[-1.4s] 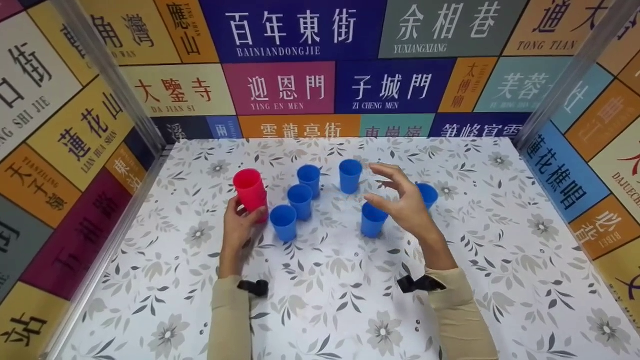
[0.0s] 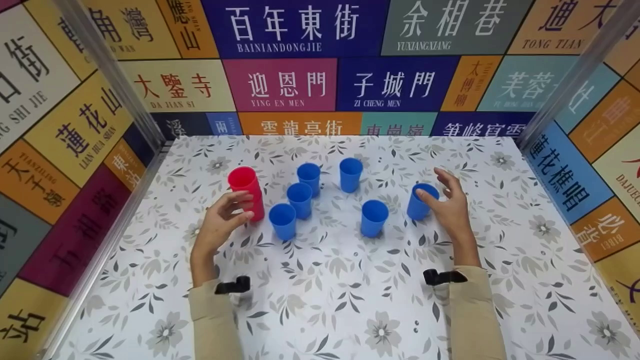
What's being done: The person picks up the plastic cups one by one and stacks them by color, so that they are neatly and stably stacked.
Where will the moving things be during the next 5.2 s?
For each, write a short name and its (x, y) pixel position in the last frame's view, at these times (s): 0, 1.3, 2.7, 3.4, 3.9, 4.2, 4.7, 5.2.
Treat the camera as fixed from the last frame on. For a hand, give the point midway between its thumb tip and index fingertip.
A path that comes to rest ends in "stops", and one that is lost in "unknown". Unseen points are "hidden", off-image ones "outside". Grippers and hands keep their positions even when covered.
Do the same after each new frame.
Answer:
blue plastic cup: (283, 221) (283, 221) (296, 222) (326, 215) (345, 190) (360, 177) (385, 164) (412, 163)
left hand: (257, 199) (291, 210) (308, 210) (337, 203) (356, 180) (372, 169) (396, 153) (422, 151)
right hand: (433, 175) (428, 185) stops

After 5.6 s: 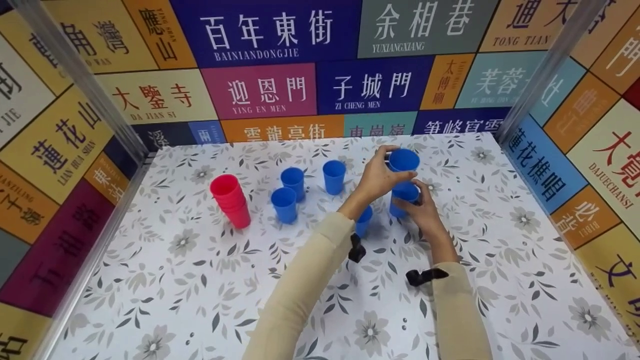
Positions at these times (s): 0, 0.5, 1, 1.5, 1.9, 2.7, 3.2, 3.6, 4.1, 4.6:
blue plastic cup: (403, 166) (412, 178) (405, 190) stops
blue plastic cup: (364, 219) (364, 219) (364, 219) (364, 219) (364, 219) (364, 219) (357, 217) (358, 217) (359, 214) (367, 197)
left hand: (412, 155) (421, 167) (415, 168) (394, 168) (382, 179) (366, 200) (367, 207) (367, 208) (369, 204) (377, 187)

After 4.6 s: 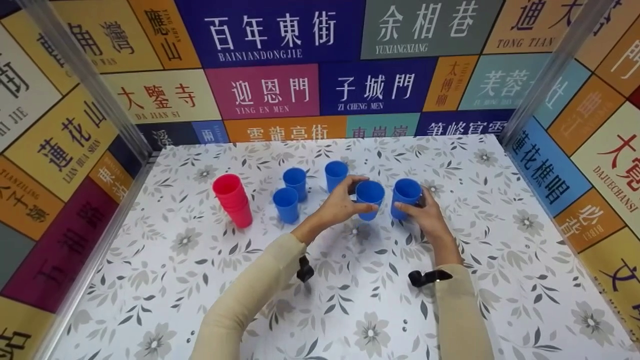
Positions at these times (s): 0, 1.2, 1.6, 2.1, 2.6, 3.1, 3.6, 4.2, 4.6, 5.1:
blue plastic cup: (369, 198) (403, 164) (409, 169) (408, 186) stops
left hand: (379, 188) (414, 153) (420, 158) (420, 164) (408, 156) (395, 160) (382, 155) (321, 153) (288, 155) (282, 169)

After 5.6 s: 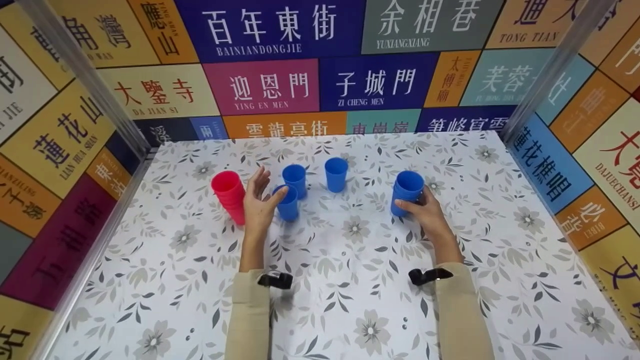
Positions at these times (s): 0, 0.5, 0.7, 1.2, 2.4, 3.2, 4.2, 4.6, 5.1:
blue plastic cup: (287, 203) (287, 203) (285, 201) (286, 201) (297, 198) (319, 194) (384, 173) (403, 161) (413, 164)
left hand: (280, 173) (285, 180) (288, 182) (292, 188) (305, 185) (329, 182) (395, 162) (415, 149) (425, 153)

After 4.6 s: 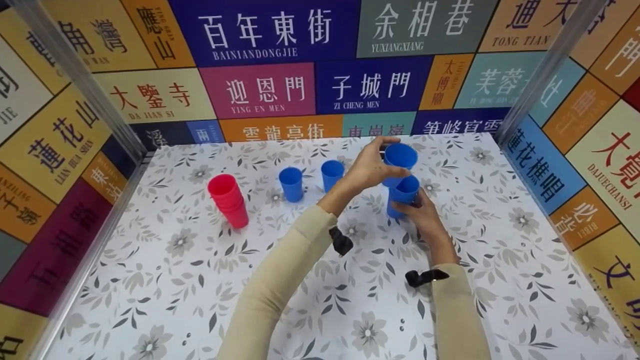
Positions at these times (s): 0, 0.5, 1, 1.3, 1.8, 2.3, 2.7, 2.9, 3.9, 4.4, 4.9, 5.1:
blue plastic cup: (399, 163) (409, 166) (410, 176) (406, 181) stops
blue plastic cup: (291, 184) (291, 184) (291, 184) (291, 184) (291, 184) (291, 184) (291, 184) (291, 184) (291, 184) (290, 182) (292, 177) (296, 170)
left hand: (411, 152) (420, 156) (421, 159) (413, 157) (381, 161) (339, 156) (312, 159) (305, 162) (299, 165) (300, 170) (303, 167) (307, 160)

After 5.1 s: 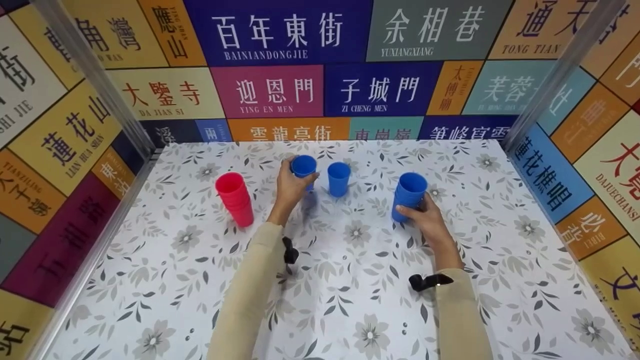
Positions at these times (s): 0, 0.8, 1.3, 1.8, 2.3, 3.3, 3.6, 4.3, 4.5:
blue plastic cup: (304, 170) (338, 154) (362, 159) (386, 161) (408, 160) (418, 175) (413, 180) stops
left hand: (314, 162) (346, 146) (371, 149) (395, 151) (416, 149) (426, 159) (413, 155) (370, 155) (360, 156)

